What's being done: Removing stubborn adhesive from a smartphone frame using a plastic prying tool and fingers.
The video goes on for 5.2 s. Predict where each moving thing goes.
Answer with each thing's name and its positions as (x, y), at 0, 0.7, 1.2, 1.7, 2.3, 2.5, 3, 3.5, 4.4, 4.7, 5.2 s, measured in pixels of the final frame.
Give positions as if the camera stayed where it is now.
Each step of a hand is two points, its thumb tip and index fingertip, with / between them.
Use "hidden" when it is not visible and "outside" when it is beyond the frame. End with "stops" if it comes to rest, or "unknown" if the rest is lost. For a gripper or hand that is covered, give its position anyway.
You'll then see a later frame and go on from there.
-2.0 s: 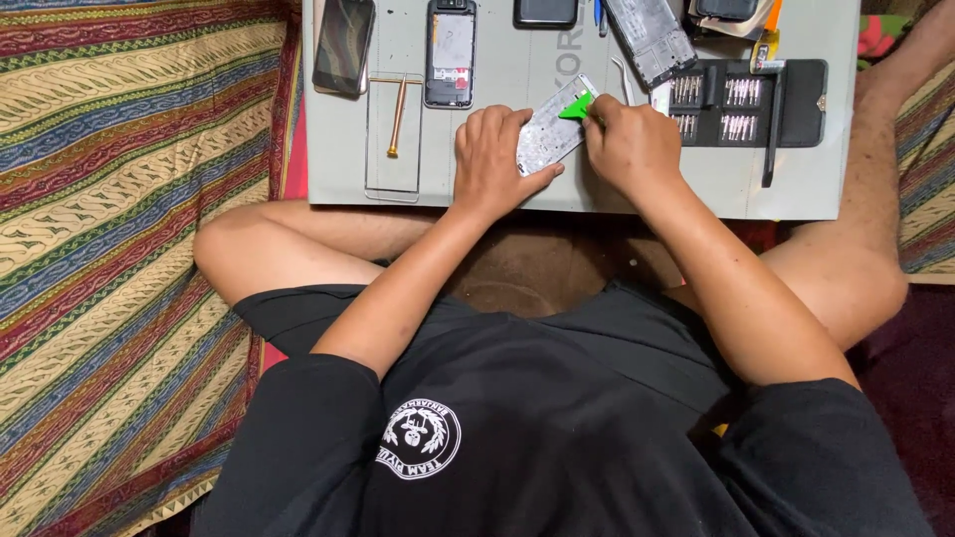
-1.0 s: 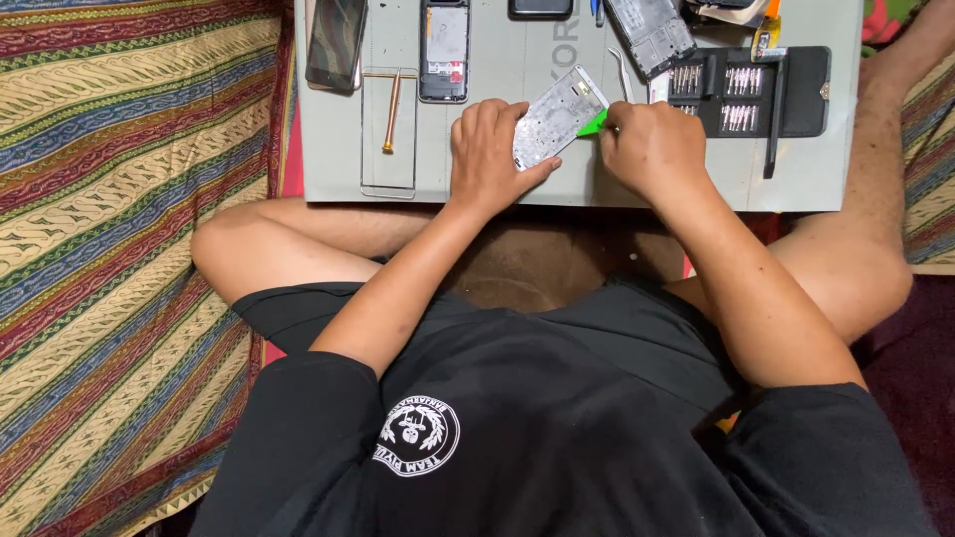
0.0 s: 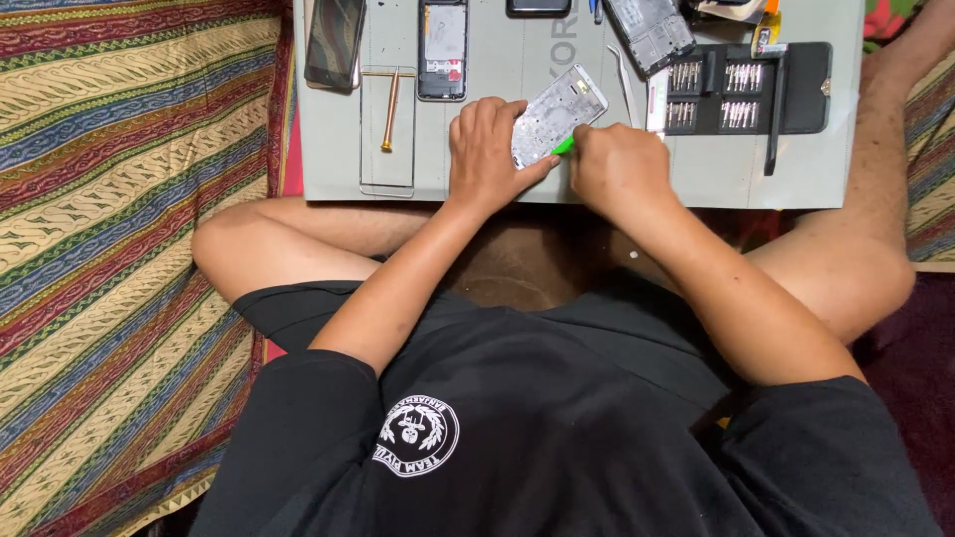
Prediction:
white smartphone frame with cracked screen: (557, 115) (554, 115) (553, 116) (554, 118) (555, 117) (553, 116) (537, 100) stops
green plastic prying tool: (589, 157) (608, 137) (600, 143) (619, 124) (586, 141) (590, 136) (610, 117) (597, 124) (591, 125) (586, 131) (586, 136)
left hand: (553, 159)/(523, 106) (553, 159)/(522, 106) (551, 156)/(518, 103) (551, 158)/(521, 104) (552, 157)/(521, 103) (551, 157)/(520, 102) (536, 146)/(505, 88) (526, 145)/(514, 95) (523, 143)/(516, 83) stops
right hand: (583, 153)/(589, 157) (606, 131)/(611, 134) (603, 138)/(609, 137) (634, 127)/(630, 115) (590, 149)/(587, 141) (594, 134)/(591, 130) (605, 112)/(607, 95) (594, 123)/(595, 114) (592, 122)/(589, 114) (577, 145)/(575, 144) (583, 135)/(588, 135)

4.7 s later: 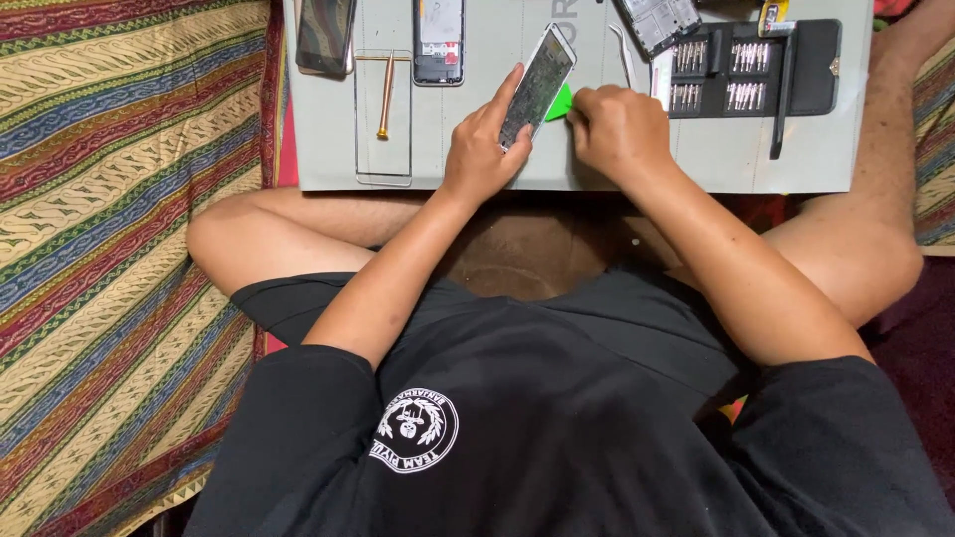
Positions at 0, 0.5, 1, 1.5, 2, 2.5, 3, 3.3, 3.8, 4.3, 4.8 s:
green plastic prying tool: (586, 116) (586, 122) (588, 119) (602, 92) (587, 110) (603, 90) stops
curved metal tweezers: (627, 67) (627, 67) (627, 67) (627, 67) (627, 67) (623, 58) (618, 57) (604, 71) (590, 105) (627, 69) (594, 99)
right hand: (577, 131)/(575, 130) (583, 121)/(588, 121) (580, 112)/(586, 107) (601, 89)/(600, 77) (587, 104)/(585, 95) (631, 62)/(645, 58) (616, 57)/(623, 55) (592, 76)/(606, 60) (607, 87)/(576, 65) (596, 76)/(589, 75) (576, 105)/(574, 92)

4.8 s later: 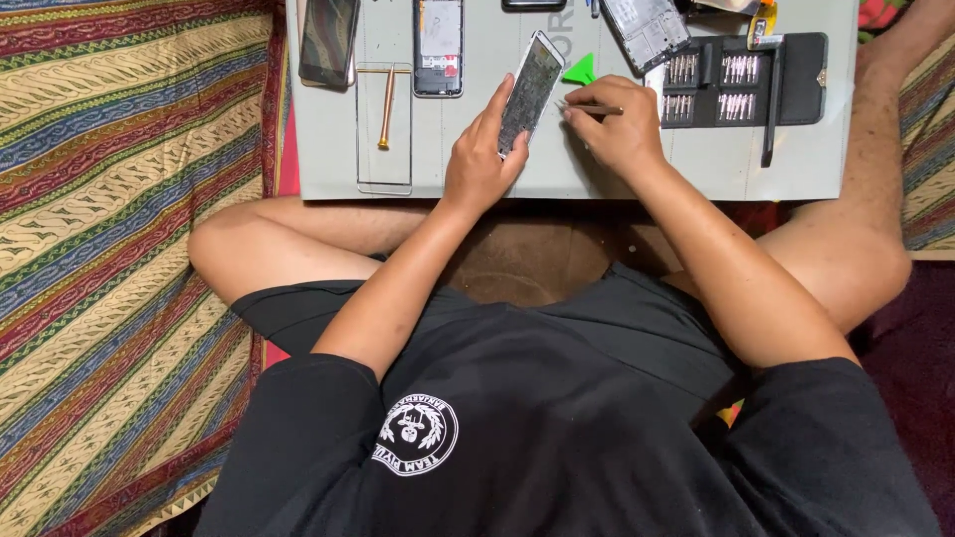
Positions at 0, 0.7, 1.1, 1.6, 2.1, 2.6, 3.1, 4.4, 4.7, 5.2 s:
curved metal tweezers: (591, 107) (589, 112) (587, 113) (588, 113) (585, 110) (586, 119) (585, 123) (570, 155) (571, 151) (581, 129)
left hand: (519, 138)/(505, 78) (519, 138)/(506, 78) (519, 137)/(507, 78) (520, 137)/(508, 78) (521, 137)/(514, 79) (522, 135)/(524, 79) (521, 136)/(519, 77) stops
right hand: (573, 114)/(571, 101) (569, 114)/(572, 108) (568, 115)/(571, 110) (567, 114)/(571, 109) (568, 111)/(570, 109) (566, 117)/(568, 117) (566, 120)/(567, 120) (553, 153)/(556, 153) (554, 153)/(554, 152) (555, 140)/(561, 139)

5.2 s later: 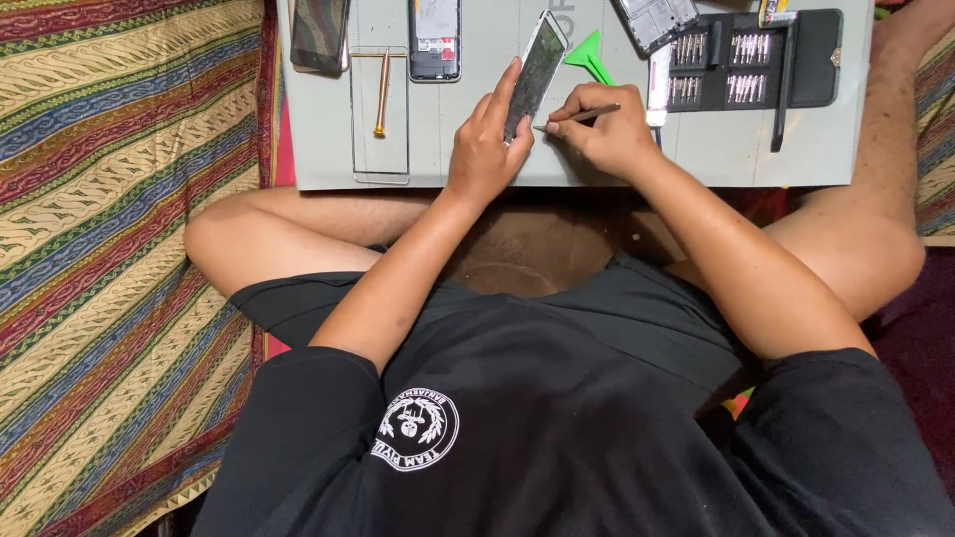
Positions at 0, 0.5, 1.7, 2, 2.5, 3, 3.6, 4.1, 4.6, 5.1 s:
white smartphone frame with cracked screen: (534, 75) (535, 77) (533, 76) (535, 77) (535, 75) (536, 82) (549, 122) (561, 123) (564, 105) (564, 97)
curved metal tweezers: (582, 115) (592, 98) (583, 94) (587, 87) (572, 120) (584, 110) (581, 104) (596, 94) stops
left hand: (520, 122)/(513, 61) (521, 124)/(512, 63) (520, 123)/(515, 62) (521, 124)/(517, 64) (522, 121)/(513, 61) (532, 126)/(510, 65) (544, 150)/(548, 125) (548, 154)/(544, 100) (551, 141)/(523, 75) (569, 153)/(532, 79)
right hand: (556, 126)/(562, 125) (565, 109)/(570, 105) (567, 97)/(571, 98) (567, 93)/(570, 94) (555, 122)/(557, 123) (561, 107)/(560, 101) (559, 102)/(553, 86) (573, 89)/(568, 74) (575, 94)/(577, 89) (576, 89)/(574, 83)

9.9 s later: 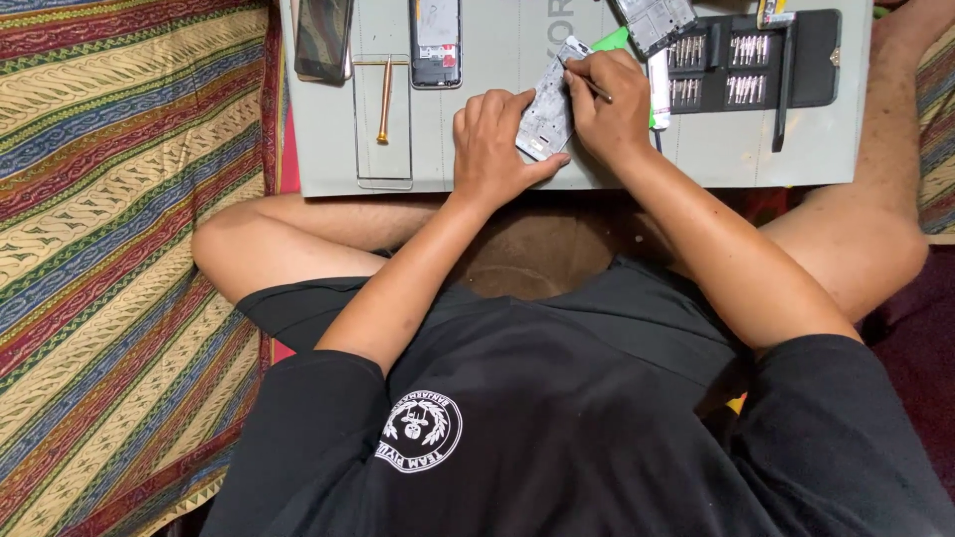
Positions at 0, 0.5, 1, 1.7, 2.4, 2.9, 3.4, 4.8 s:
white smartphone frame with cracked screen: (555, 100) (556, 99) (556, 102) (554, 103) (559, 101) (561, 111) (562, 103) (576, 105)
curved metal tweezers: (586, 81) (587, 86) (595, 79) (595, 89) (592, 99) (581, 131) (557, 112) (598, 96)
left hand: (562, 155)/(532, 90) (562, 155)/(532, 90) (562, 157)/(531, 92) (561, 156)/(530, 94) (566, 156)/(534, 91) (545, 118)/(531, 68) (533, 87)/(534, 82) (544, 125)/(551, 112)
right hand: (573, 76)/(572, 75) (572, 79)/(571, 78) (581, 74)/(578, 71) (579, 80)/(577, 78) (577, 85)/(576, 85) (551, 108)/(556, 97) (545, 113)/(543, 113) (580, 86)/(585, 86)

